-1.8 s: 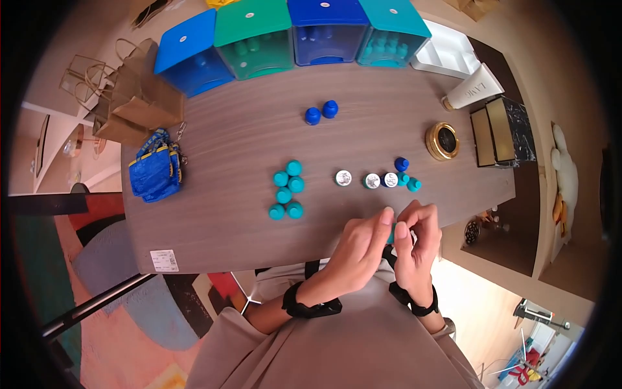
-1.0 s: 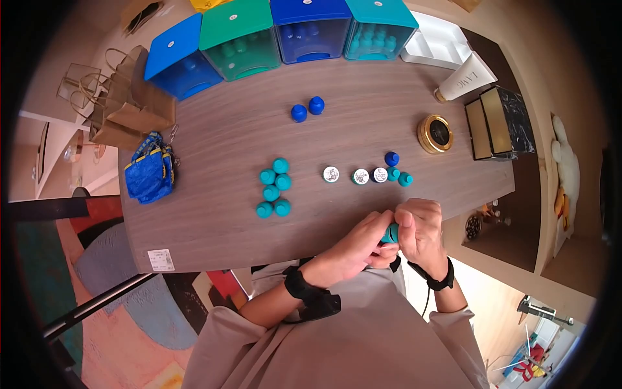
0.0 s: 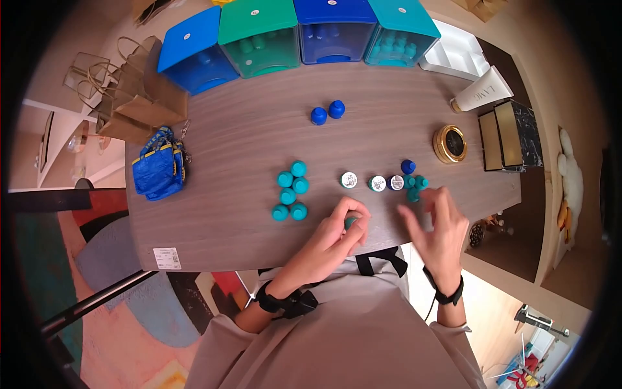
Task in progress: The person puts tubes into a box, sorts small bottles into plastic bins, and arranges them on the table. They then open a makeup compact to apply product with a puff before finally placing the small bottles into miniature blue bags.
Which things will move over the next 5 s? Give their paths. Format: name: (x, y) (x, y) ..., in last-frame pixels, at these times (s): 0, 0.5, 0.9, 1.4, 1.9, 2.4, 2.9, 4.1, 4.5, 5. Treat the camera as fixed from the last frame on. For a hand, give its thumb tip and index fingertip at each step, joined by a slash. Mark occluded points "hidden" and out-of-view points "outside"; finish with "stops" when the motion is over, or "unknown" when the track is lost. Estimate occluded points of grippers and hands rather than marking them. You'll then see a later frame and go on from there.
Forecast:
small teal bottle: (350, 224) (356, 214) (358, 196) stops
small teal bottle: (298, 211) (298, 211) (298, 211) (352, 239) (423, 244) (413, 234) (406, 228) (347, 244) (376, 205) (373, 196)
teal bottle cap: (298, 210) (298, 210) (298, 210) (361, 240) (391, 236) (416, 232) (415, 226) (428, 180) stops
small teal bottle: (280, 212) (280, 212) (280, 212) (280, 212) (280, 212) (280, 212) (280, 212) (280, 212) (280, 212) (288, 227)
teal bottle cap: (279, 211) (279, 211) (279, 211) (279, 211) (279, 211) (279, 211) (279, 211) (279, 211) (279, 211) (288, 229)
left hand: (366, 221)/(366, 219) (336, 244)/(328, 218) (305, 253)/(302, 253) (341, 221)/(355, 236) (423, 214)/(422, 242) (415, 207)/(408, 239) (414, 197)/(402, 236) (323, 210)/(363, 243) (300, 239)/(284, 226) (298, 233)/(286, 220)
right hand: (402, 206)/(423, 199) (354, 224)/(357, 206) (304, 229)/(314, 218) (348, 249)/(356, 229) (432, 215)/(433, 237) (417, 215)/(424, 231) (415, 209)/(424, 222) (347, 256)/(353, 236) (373, 216)/(380, 203) (322, 248)/(332, 227)

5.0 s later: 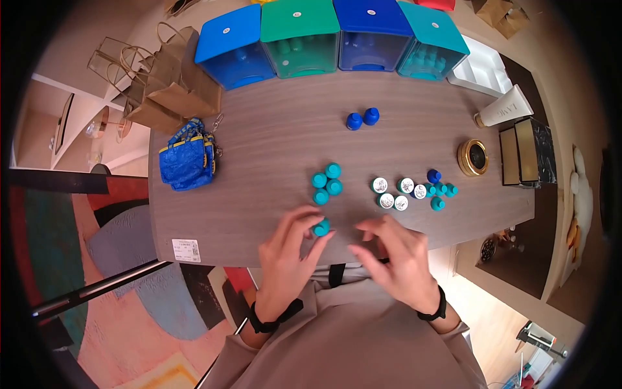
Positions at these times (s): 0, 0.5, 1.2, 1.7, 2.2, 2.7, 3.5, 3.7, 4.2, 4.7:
small teal bottle: (320, 227) (410, 232) (411, 233) (412, 235) (409, 231) (416, 228) (446, 236) (451, 236) (460, 235) (465, 236)
teal bottle cap: (320, 229) (423, 230) hidden hidden (416, 226) (423, 223) (454, 231) (459, 231) (469, 230) (476, 231)
left hand: (328, 233)/(319, 220) (409, 244)/(407, 213) (424, 191)/(424, 218) (423, 198)/(408, 238) (415, 195)/(406, 240) (422, 192)/(413, 234) (454, 202)/(437, 242) (458, 203)/(440, 243) (466, 204)/(451, 242) (471, 202)/(457, 244)
right hand: (353, 248)/(365, 228) (409, 234)/(410, 222) (423, 201)/(426, 216) (411, 212)/(418, 218) (415, 208)/(421, 220) (422, 202)/(428, 216) (460, 208)/(459, 225) (466, 209)/(463, 224) (481, 204)/(474, 225) (489, 207)/(480, 227)

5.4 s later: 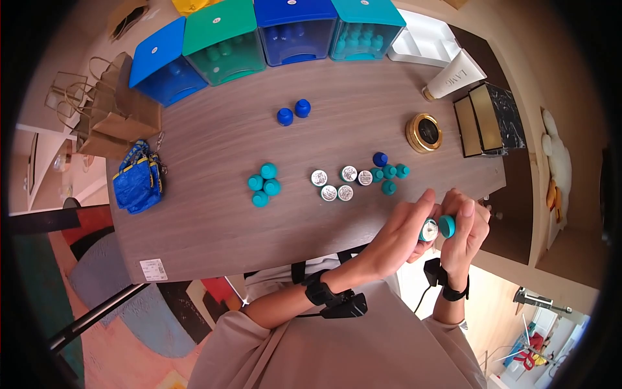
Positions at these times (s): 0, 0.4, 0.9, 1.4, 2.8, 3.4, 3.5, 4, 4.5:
teal bottle cap: (447, 226) (447, 227) (447, 227) (444, 228) (442, 223) (433, 223) stops
left hand: (427, 185)/(427, 237) (426, 186)/(426, 236) (423, 182)/(426, 232) (421, 182)/(428, 229) (417, 179)/(424, 231) (407, 170)/(432, 228) stops
right hand: (464, 199)/(448, 221) (466, 199)/(449, 222) (470, 200)/(449, 224) (464, 201)/(447, 223) (463, 193)/(449, 222) (442, 195)/(446, 219) (438, 197)/(445, 219) (430, 207)/(442, 220) (430, 215)/(438, 215)

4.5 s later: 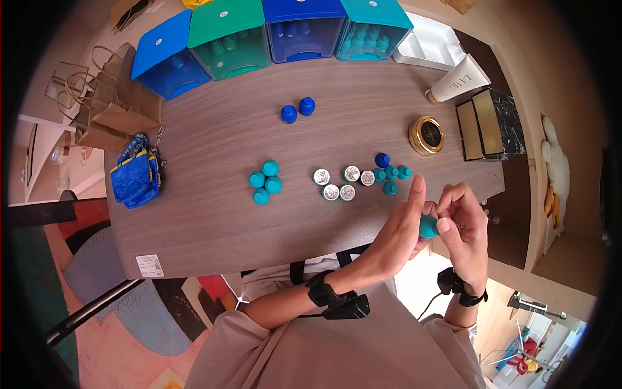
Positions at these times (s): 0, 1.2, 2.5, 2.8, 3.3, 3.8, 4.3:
small teal bottle: (427, 227) (423, 229) (470, 234) (470, 235) (516, 248) (495, 241) (477, 225)
teal bottle cap: (434, 227) (429, 228) (477, 229) (477, 230) (525, 242) (503, 236) (487, 222)
left hand: (412, 173)/(430, 233) (415, 182)/(425, 235) (472, 195)/(482, 237) (473, 196)/(482, 237) (472, 203)/(473, 252) (457, 260)/(454, 258) (420, 257)/(425, 251)
right hand: (433, 217)/(440, 218) (424, 226)/(426, 226) (461, 236)/(481, 216) (462, 237)/(479, 219) (510, 249)/(530, 232) (484, 244)/(508, 225) (462, 231)/(491, 211)

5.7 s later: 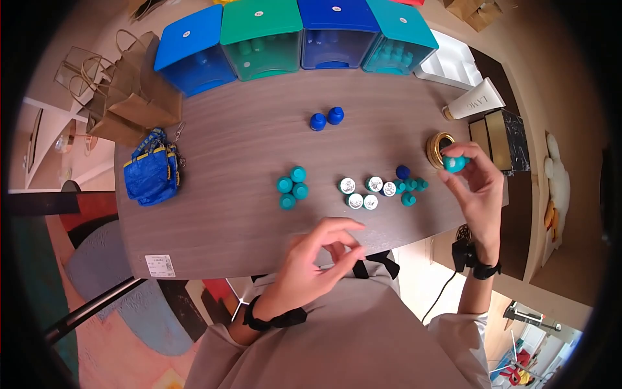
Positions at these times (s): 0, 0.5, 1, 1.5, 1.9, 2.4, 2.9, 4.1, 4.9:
small teal bottle: (453, 163) (373, 117) stops
teal bottle cap: (462, 161) (376, 114) stops
small teal bottle: (298, 174) (298, 174) (298, 174) (298, 174) (298, 174) (310, 185) (366, 192) (353, 168) (365, 194)
teal bottle cap: (298, 172) (298, 172) (298, 172) (298, 172) (298, 172) (333, 180) (381, 192) (360, 162) (434, 161)
left hand: (359, 250)/(358, 228) (334, 242)/(329, 227) (412, 286)/(430, 253) (339, 245)/(320, 248) (315, 202)/(289, 153) (311, 202)/(287, 154) (351, 178)/(364, 184) (360, 132)/(342, 183) (382, 180)/(362, 208)
right hand: (439, 174)/(444, 153) (373, 127)/(371, 111) (457, 172)/(465, 154) (440, 254)/(440, 246) (419, 235)/(425, 230) (333, 198)/(319, 181) (364, 205)/(374, 181) (350, 136)/(365, 157) (433, 161)/(448, 166)

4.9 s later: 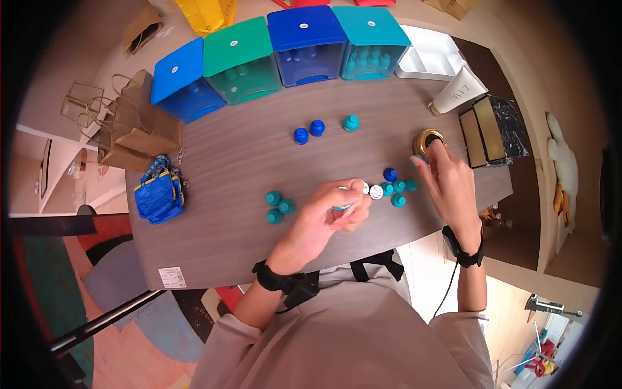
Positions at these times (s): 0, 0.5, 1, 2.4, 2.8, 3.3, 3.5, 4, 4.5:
small teal bottle: (342, 199) (340, 227) (349, 217) (356, 172) (356, 172) (356, 172) (356, 172) hidden hidden
teal bottle cap: (419, 159) (415, 173) stops
small teal bottle: (286, 206) (286, 206) (286, 206) (286, 206) (301, 233) (358, 226) (359, 210) (309, 188) (326, 189)
teal bottle cap: (286, 205) (286, 205) (286, 205) (286, 205) (311, 233) (365, 228) (362, 209) (351, 198) (340, 187)
left hand: (353, 185)/(339, 213) (341, 198)/(339, 238) (322, 194)/(360, 237) (292, 245)/(271, 238) (279, 243)/(294, 247) (336, 206)/(355, 227) (326, 181)/(347, 213) (293, 150)/(310, 194) (312, 164)/(326, 201)
right hand: (415, 160)/(432, 163) (408, 181)/(422, 174) (351, 230)/(351, 209) (308, 218)/(299, 201) (309, 247)/(306, 228) (332, 221)/(352, 215) (329, 194)/(347, 202) (291, 170)/(324, 179) (323, 172)/(342, 186)

